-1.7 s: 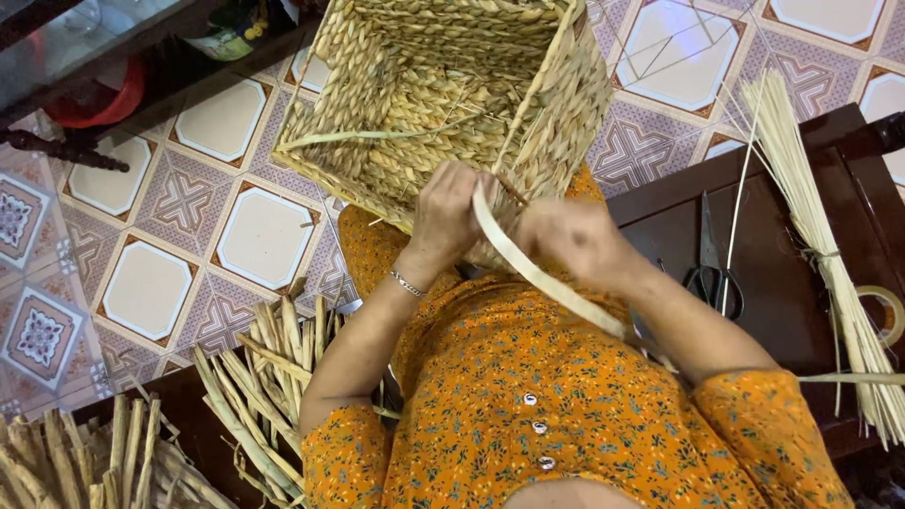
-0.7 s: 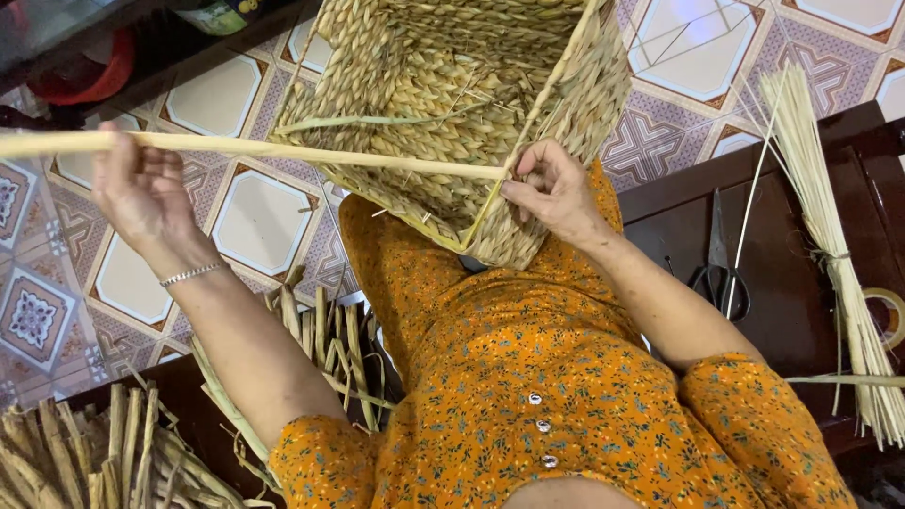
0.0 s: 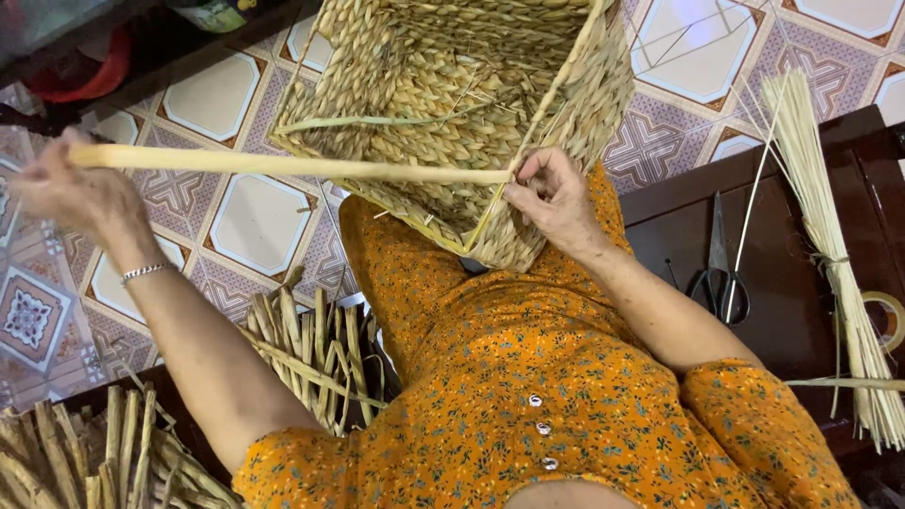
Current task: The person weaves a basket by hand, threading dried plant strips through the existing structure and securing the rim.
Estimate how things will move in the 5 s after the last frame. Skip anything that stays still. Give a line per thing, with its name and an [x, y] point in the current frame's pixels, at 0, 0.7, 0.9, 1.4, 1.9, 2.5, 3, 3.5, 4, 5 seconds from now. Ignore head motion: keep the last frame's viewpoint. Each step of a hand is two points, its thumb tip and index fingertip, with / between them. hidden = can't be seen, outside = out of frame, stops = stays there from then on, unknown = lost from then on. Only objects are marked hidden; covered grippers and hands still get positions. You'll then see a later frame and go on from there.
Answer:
long flat pale plant strip: [184, 160] [289, 43] [290, 41] [291, 55] [498, 214] [672, 321] [518, 213] [591, 286] [555, 266] [220, 177]
left hand: [96, 126]/[123, 131] [483, 164]/[479, 150] [487, 155]/[485, 150] [494, 172]/[498, 167] [500, 199]/[502, 174] [501, 203]/[501, 180] [496, 202]/[486, 202] [499, 195]/[491, 198] [464, 180]/[466, 170] [151, 175]/[99, 177]
right hand: [511, 186]/[527, 174] [513, 188]/[526, 172] [513, 190]/[526, 176] [509, 200]/[521, 181] [653, 273]/[657, 273] [713, 351]/[738, 346] [524, 227]/[526, 239] [530, 267]/[539, 282] [539, 202]/[540, 200] [505, 207]/[507, 197]

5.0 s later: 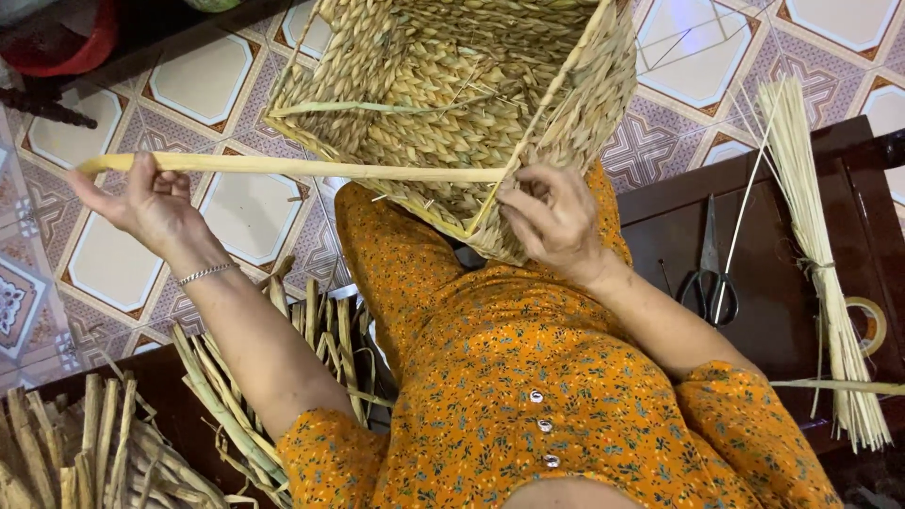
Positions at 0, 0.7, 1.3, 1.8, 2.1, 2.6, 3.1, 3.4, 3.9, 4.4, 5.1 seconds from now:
long flat pale plant strip: [212, 163] [199, 173] [277, 59] [358, 29] [311, 39] [446, 205] [657, 323] [638, 311] [578, 280] [557, 321] [235, 129]
left hand: [140, 157]/[83, 157] [206, 122]/[257, 140] [485, 186]/[469, 161] [503, 186]/[490, 170] [490, 184]/[492, 177] [509, 202]/[506, 183] [502, 205]/[501, 175] [496, 207]/[497, 212] [501, 207]/[493, 213] [515, 211]/[495, 204] [259, 115]/[279, 123]
right hand: [505, 202]/[509, 192] [512, 204]/[505, 198] [517, 207]/[512, 197] [508, 207]/[520, 193] [508, 208]/[521, 199] [622, 280]/[627, 283] [710, 366]/[733, 366] [666, 294]/[663, 281] [555, 266]/[567, 276] [568, 318]/[562, 324] [518, 221]/[508, 195]

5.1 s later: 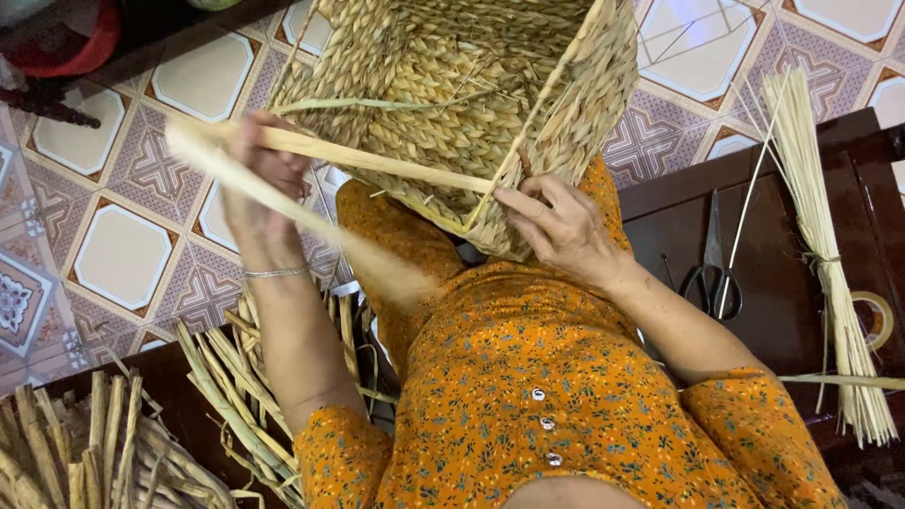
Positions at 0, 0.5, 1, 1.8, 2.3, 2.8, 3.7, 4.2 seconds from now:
long flat pale plant strip: [226, 133] [240, 131] [232, 147] [302, 45] [285, 40] [397, 139] [595, 290] [551, 278]
left hand: [249, 119]/[270, 126] [179, 114]/[126, 94] [125, 93]/[133, 96] [488, 188]/[479, 172] [495, 197]/[496, 186] [490, 218]/[493, 188] [495, 218]/[491, 202] [489, 210]/[475, 214]
right hand: [510, 220]/[499, 194] [507, 219]/[494, 204] [510, 226]/[495, 210] [513, 227]/[501, 206] [508, 216]/[514, 205] [578, 276]/[579, 280] [599, 260]/[594, 251] [524, 271]/[538, 284]

